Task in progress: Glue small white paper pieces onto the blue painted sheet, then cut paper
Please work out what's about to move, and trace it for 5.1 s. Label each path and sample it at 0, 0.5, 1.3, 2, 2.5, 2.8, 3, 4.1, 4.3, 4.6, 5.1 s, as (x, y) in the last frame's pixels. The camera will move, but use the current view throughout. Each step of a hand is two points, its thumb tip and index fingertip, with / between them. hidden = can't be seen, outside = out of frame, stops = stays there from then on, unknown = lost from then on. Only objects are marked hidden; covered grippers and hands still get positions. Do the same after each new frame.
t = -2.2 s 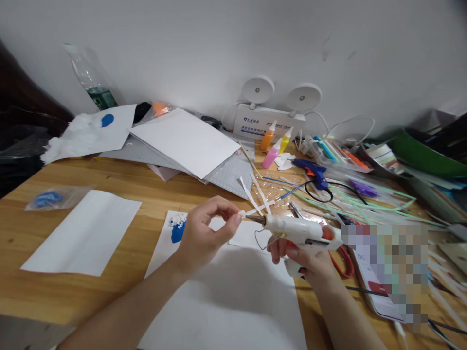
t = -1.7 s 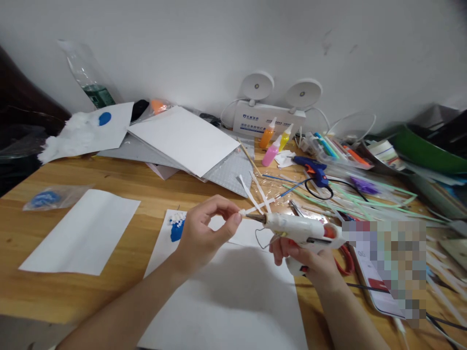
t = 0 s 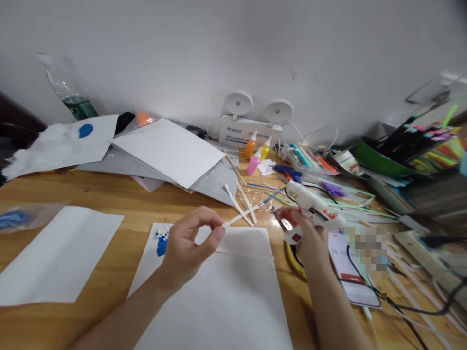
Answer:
white hot glue gun: (310, 206) (299, 182) (305, 187) (303, 188) (295, 181) (293, 180) (291, 179) (293, 187) stops
small rolled white paper piece: (225, 226) (227, 225) (229, 226) (231, 228) (231, 228) (231, 229) (232, 229) (225, 227) (193, 227) (167, 248) (136, 240)
left hand: (221, 228)/(223, 228) (223, 228)/(224, 230) (224, 229)/(225, 230) (227, 231)/(228, 233) (227, 232)/(227, 233) (227, 233)/(227, 235) (227, 233)/(227, 235) (221, 227)/(221, 230) (191, 231)/(190, 233) (161, 250)/(161, 252) (132, 242)/(133, 244)
right hand: (293, 212)/(287, 213) (288, 184)/(291, 193) (300, 189)/(300, 200) (295, 194)/(301, 200) (290, 188)/(297, 193) (288, 187)/(294, 192) (285, 188)/(295, 191) (253, 214)/(256, 218) (242, 226)/(242, 224) (207, 256)/(204, 231) (294, 200)/(294, 219)

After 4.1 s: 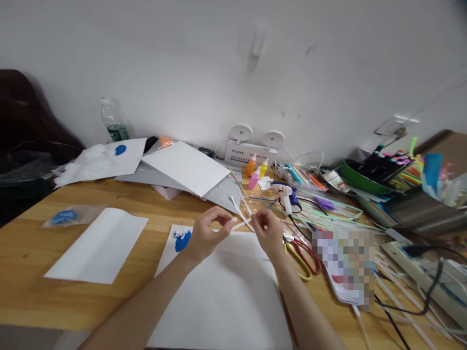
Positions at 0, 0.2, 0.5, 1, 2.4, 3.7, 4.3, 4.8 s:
small rolled white paper piece: (234, 220) (212, 219) (192, 234) (164, 232) (178, 232) (187, 227) stops
left hand: (232, 220)/(231, 222) (211, 221)/(210, 223) (188, 235)/(188, 237) (162, 234)/(161, 236) (173, 233)/(172, 235) (185, 228)/(186, 228) (185, 224)/(185, 226) (187, 225)/(184, 222)
right hand: (255, 216)/(257, 220) (245, 226)/(245, 224) (220, 244)/(218, 225) (286, 206)/(287, 220) (277, 208)/(279, 223) (219, 246)/(211, 246) stops

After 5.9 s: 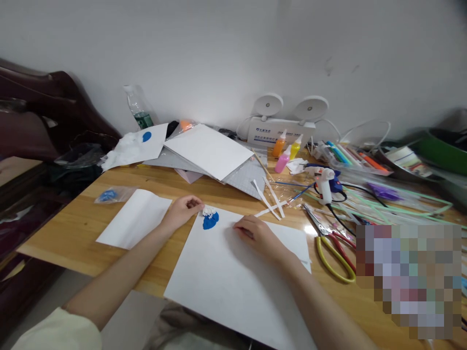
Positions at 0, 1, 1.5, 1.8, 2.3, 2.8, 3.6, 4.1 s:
narrow white paper strip: (262, 195) (262, 195) (262, 195) (262, 195) (276, 199) (282, 211) (267, 203) (264, 207)
left hand: (205, 205)/(202, 206) (210, 216)/(217, 208) (212, 223)/(220, 212) (202, 212)/(210, 200) (211, 212)/(221, 205) (283, 222)/(285, 213) (259, 204)/(258, 210) (260, 210)/(262, 211)
right hand: (239, 230)/(234, 232) (239, 230)/(233, 233) (239, 230)/(233, 233) (267, 208)/(264, 208) (284, 203)/(280, 205) (280, 215)/(276, 218) (299, 194)/(293, 203) (269, 211)/(268, 211)

